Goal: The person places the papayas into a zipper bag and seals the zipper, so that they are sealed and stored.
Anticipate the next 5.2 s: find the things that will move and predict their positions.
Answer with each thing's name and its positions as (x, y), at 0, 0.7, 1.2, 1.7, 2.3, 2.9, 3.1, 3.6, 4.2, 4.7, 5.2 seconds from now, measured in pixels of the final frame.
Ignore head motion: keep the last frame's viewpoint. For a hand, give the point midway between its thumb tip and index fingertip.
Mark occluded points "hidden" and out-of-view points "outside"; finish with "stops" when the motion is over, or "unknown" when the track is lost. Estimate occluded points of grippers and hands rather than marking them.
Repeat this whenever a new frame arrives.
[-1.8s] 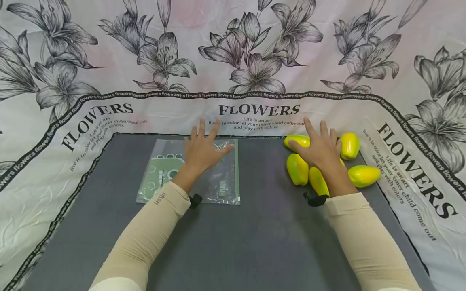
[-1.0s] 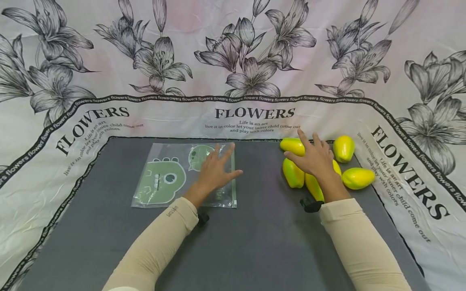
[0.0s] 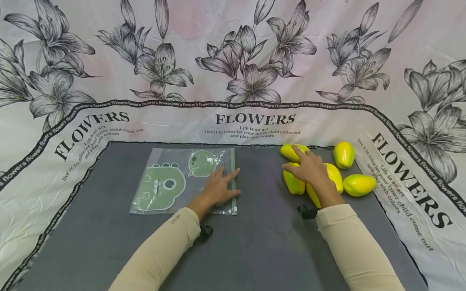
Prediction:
yellow-green papaya: (294, 179) (294, 180) (294, 177) (290, 168) (281, 163) (265, 164) (259, 166) (248, 166) (246, 170) (237, 171) (229, 176)
left hand: (243, 179) (236, 182) (235, 181) (233, 178) (230, 179) (230, 180) (230, 180) (233, 181) (235, 179) (237, 177) (238, 176)
right hand: (291, 154) (290, 164) (292, 163) (296, 155) (294, 155) (280, 161) (275, 163) (261, 164) (257, 168) (252, 169) (248, 173)

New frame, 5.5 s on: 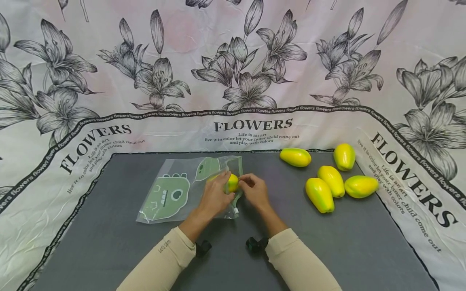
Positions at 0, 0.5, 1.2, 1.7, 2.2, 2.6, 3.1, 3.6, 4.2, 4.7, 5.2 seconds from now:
yellow-green papaya: (224, 183) (213, 182) (207, 184) stops
yellow-green papaya: (319, 196) (319, 196) (319, 196) (319, 196) (319, 196) (319, 196) (319, 196) (318, 196) (319, 195) (314, 191) (296, 186)
right hand: (243, 180) (237, 181) (253, 179) (278, 178) (305, 182) (330, 187) (336, 196) (331, 200) (335, 199) (333, 194) (317, 187)

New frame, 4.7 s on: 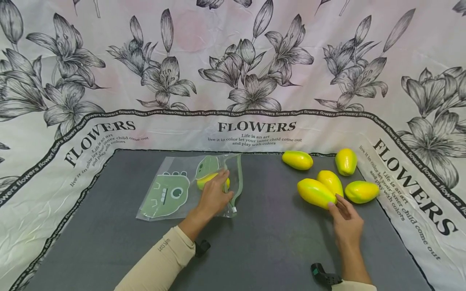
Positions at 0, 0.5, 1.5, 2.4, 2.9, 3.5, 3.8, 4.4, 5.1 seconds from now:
yellow-green papaya: (317, 194) (299, 188) (261, 183) (245, 186) (235, 188) (226, 190) (222, 193) (212, 202) (206, 207)
right hand: (335, 197) (319, 190) (280, 183) (264, 184) (253, 185) (243, 186) (240, 188) (236, 190) (257, 183)

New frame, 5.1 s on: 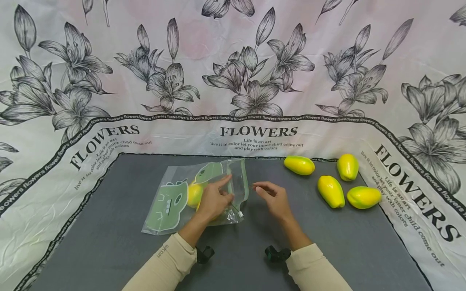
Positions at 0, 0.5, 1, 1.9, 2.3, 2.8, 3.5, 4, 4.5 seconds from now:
yellow-green papaya: (331, 192) (331, 192) (331, 192) (331, 192) (332, 191) (332, 190) (326, 187) (316, 186) (302, 184)
right hand: (259, 186) (290, 182) (320, 181) (343, 192) (341, 194) (342, 196) (344, 192) (335, 190) (322, 187)

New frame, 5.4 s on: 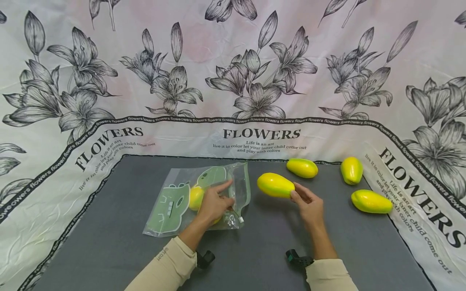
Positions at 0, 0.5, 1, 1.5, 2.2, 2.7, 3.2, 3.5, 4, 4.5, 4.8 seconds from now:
yellow-green papaya: (276, 185) (264, 187) (251, 190) (241, 191) (229, 192) (217, 193) stops
right hand: (295, 187) (283, 186) (269, 189) (259, 189) (247, 192) (239, 194) (238, 195) (243, 193) (263, 184) (286, 179) (303, 176)

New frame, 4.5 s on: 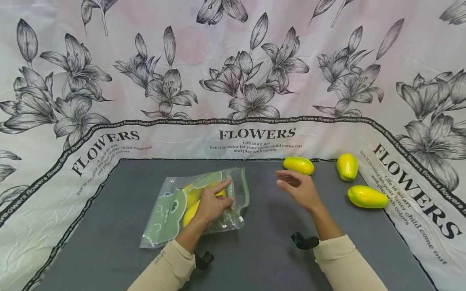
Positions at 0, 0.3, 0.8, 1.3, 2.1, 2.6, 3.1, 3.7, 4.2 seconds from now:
yellow-green papaya: (368, 197) (368, 197) (368, 197) (368, 197) (368, 197) (367, 196) (363, 196) (359, 193) (350, 190)
right hand: (281, 178) (298, 174) (328, 168) (362, 166) (386, 176) (382, 187) (376, 189) (371, 191) (363, 189)

